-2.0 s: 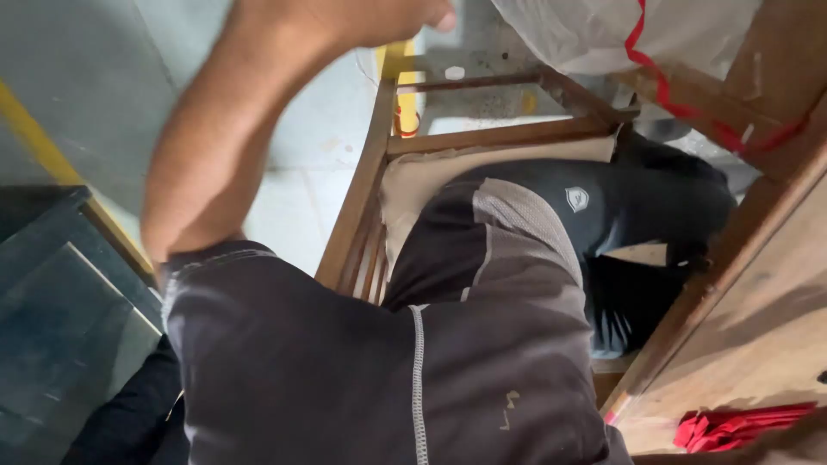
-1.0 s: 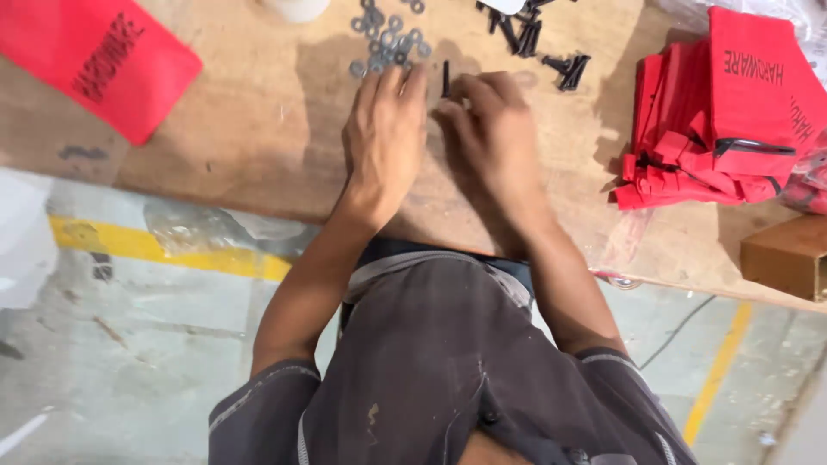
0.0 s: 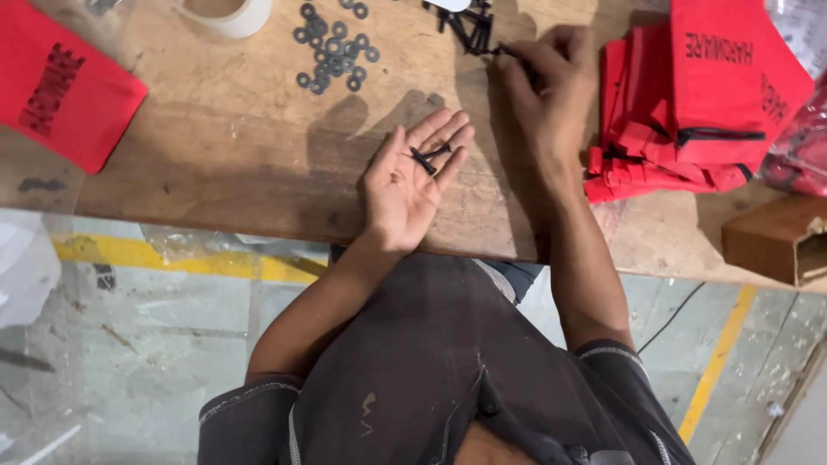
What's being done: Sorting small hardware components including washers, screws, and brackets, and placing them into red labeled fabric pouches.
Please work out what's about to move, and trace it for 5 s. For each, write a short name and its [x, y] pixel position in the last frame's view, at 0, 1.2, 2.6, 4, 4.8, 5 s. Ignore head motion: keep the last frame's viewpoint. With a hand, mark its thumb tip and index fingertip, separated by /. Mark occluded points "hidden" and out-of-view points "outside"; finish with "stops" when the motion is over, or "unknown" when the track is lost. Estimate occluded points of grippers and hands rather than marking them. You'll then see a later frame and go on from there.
left hand: [395, 126]/[447, 113] [390, 127]/[457, 113] [414, 158]/[459, 104] [408, 158]/[450, 107] stops
right hand: [502, 65]/[511, 51] [505, 110]/[497, 93] [563, 84]/[567, 76] [501, 123]/[496, 108] [505, 54]/[500, 43] [523, 49]/[503, 28]

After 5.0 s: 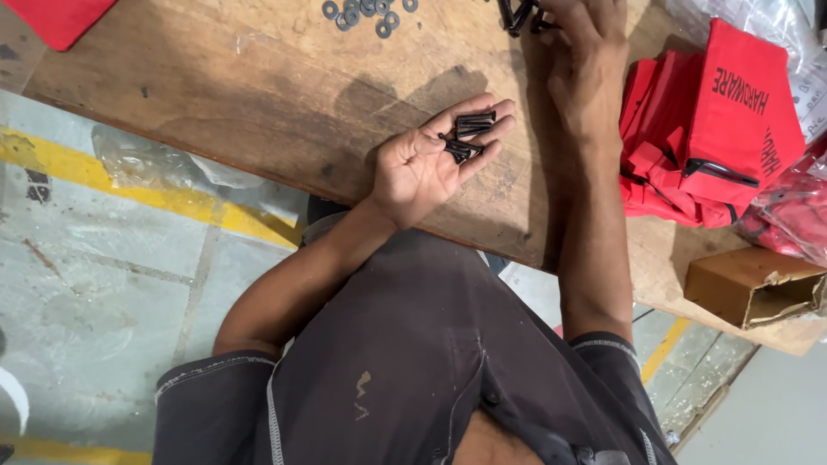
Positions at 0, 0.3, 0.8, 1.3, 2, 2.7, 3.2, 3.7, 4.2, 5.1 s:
left hand: [436, 140]/[491, 97] [438, 141]/[493, 96] [435, 141]/[488, 95] [431, 139]/[486, 95] [433, 145]/[486, 99] [434, 142]/[487, 100] [444, 148]/[497, 99] [442, 153]/[494, 100] [442, 162]/[493, 101] [424, 105]/[486, 106]
right hand: [570, 41]/[556, 14] [563, 43]/[559, 22] [565, 52]/[556, 34] [564, 61]/[561, 54] [541, 52]/[541, 44] [560, 97]/[559, 88] [547, 102]/[549, 88] [549, 100]/[551, 87] [547, 98]/[547, 86] [486, 146]/[485, 133]

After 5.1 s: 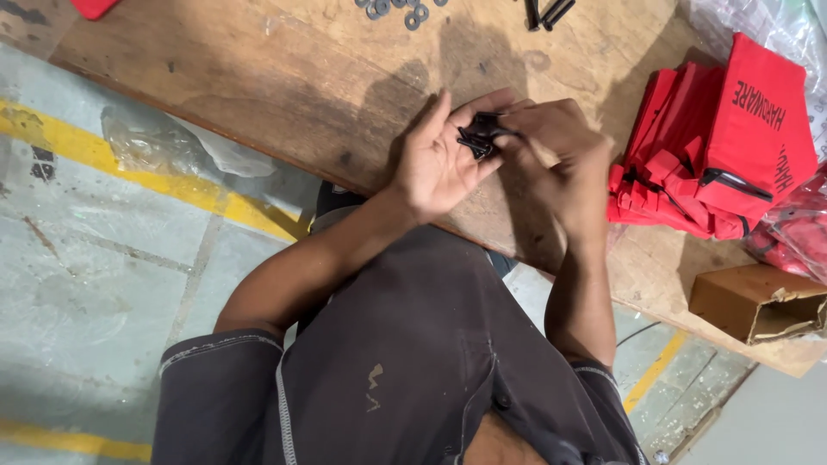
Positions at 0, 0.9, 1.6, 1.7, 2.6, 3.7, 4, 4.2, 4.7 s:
bunch of black screws: [481, 134] hidden [559, 190] [551, 195] [521, 160] hidden hidden hidden hidden
red zippered HARDWARE pouch: [756, 127] [756, 127] [657, 23] [530, 41] [514, 79] [515, 99] [519, 103] [527, 107] [519, 107]
left hand: [444, 93]/[507, 96] [651, 143]/[683, 102] [590, 113]/[640, 77] [510, 134]/[540, 104] [529, 134]/[548, 110] [532, 142]/[547, 112] [526, 138]/[543, 105] [515, 120]/[533, 87] [514, 119]/[531, 84]
right hand: [506, 137]/[506, 123] [535, 111]/[510, 72] [591, 168]/[568, 156] [585, 171]/[550, 156] [547, 134]/[523, 126] [546, 139]/[521, 122] [545, 156]/[531, 116] [570, 164]/[554, 121] [534, 155]/[573, 102]

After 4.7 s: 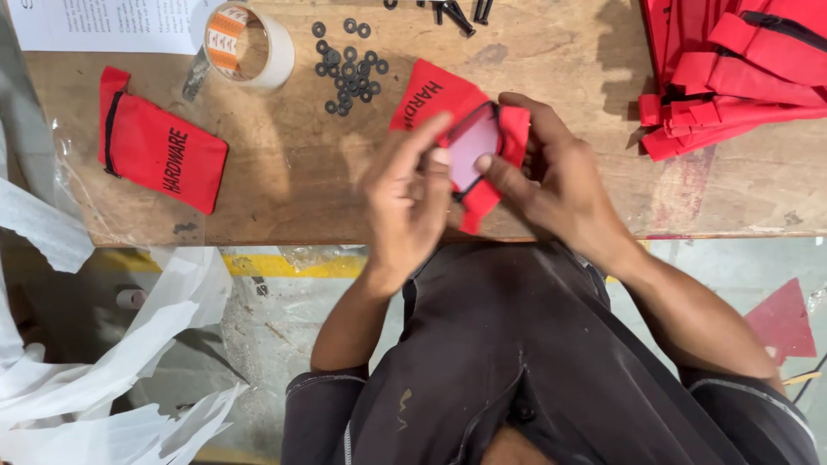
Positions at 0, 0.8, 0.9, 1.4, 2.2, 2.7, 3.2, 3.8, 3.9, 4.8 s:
red zippered HARDWARE pouch: [455, 136] [468, 154] [473, 156] [478, 151] [444, 140] [458, 142] [454, 170] stops
bunch of grey metal washers: hidden hidden hidden hidden hidden hidden [372, 76] [369, 171] [366, 172] [355, 174]
left hand: [444, 156]/[444, 118] [507, 171]/[508, 160] [510, 174]/[509, 165] [519, 168]/[512, 163] [491, 156]/[481, 152] [480, 172]/[482, 164] [350, 178]/[365, 145] [314, 181]/[361, 129] [308, 181]/[358, 131] [301, 181]/[345, 139]
right hand: [491, 170]/[510, 99] outside outside outside [511, 142]/[514, 130] [485, 100]/[464, 89] [391, 84]/[377, 72] [398, 169]/[368, 155] [397, 165]/[372, 155] [325, 113]/[305, 101]

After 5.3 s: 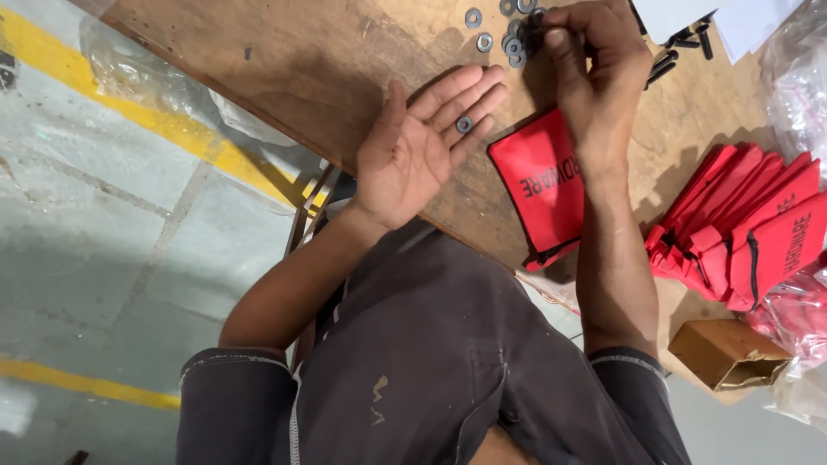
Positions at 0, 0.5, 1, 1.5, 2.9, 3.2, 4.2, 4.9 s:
bunch of grey metal washers: [464, 124] [458, 123] [457, 122] [458, 114] [464, 113] [466, 112] [460, 102] [462, 102]
left hand: [386, 81]/[476, 76] [378, 85]/[468, 74] [377, 86]/[465, 73] [375, 85]/[466, 68] [382, 81]/[473, 64] stops
right hand: [554, 38]/[554, 27] [529, 59]/[533, 50] [503, 46]/[508, 31] [511, 93]/[502, 71] [525, 49]/[528, 44] [514, 40]/[513, 31] [565, 23]/[564, 5] [530, 28]/[524, 29]

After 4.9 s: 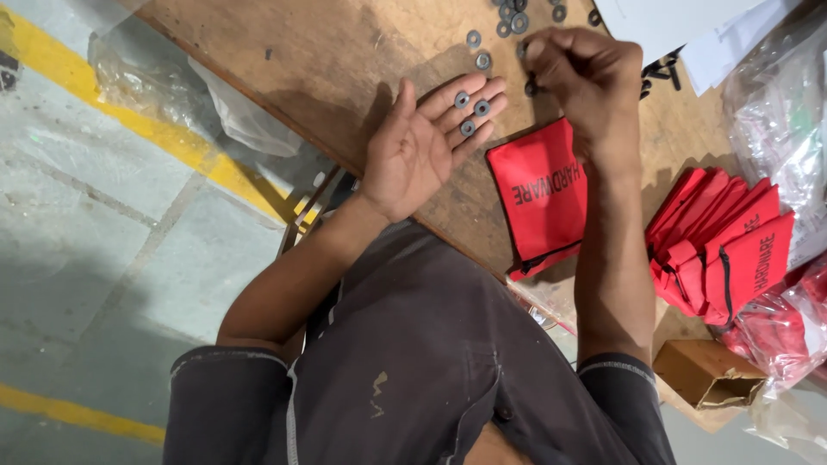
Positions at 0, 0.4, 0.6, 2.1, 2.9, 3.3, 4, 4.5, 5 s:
right hand: [535, 50]/[529, 51] [468, 117]/[469, 105] [477, 95]/[494, 89] [497, 73]/[518, 73] [515, 18]/outside [511, 7]/[512, 2] [512, 23]/[505, 12] [494, 131]/[498, 119] [548, 78]/[557, 68]

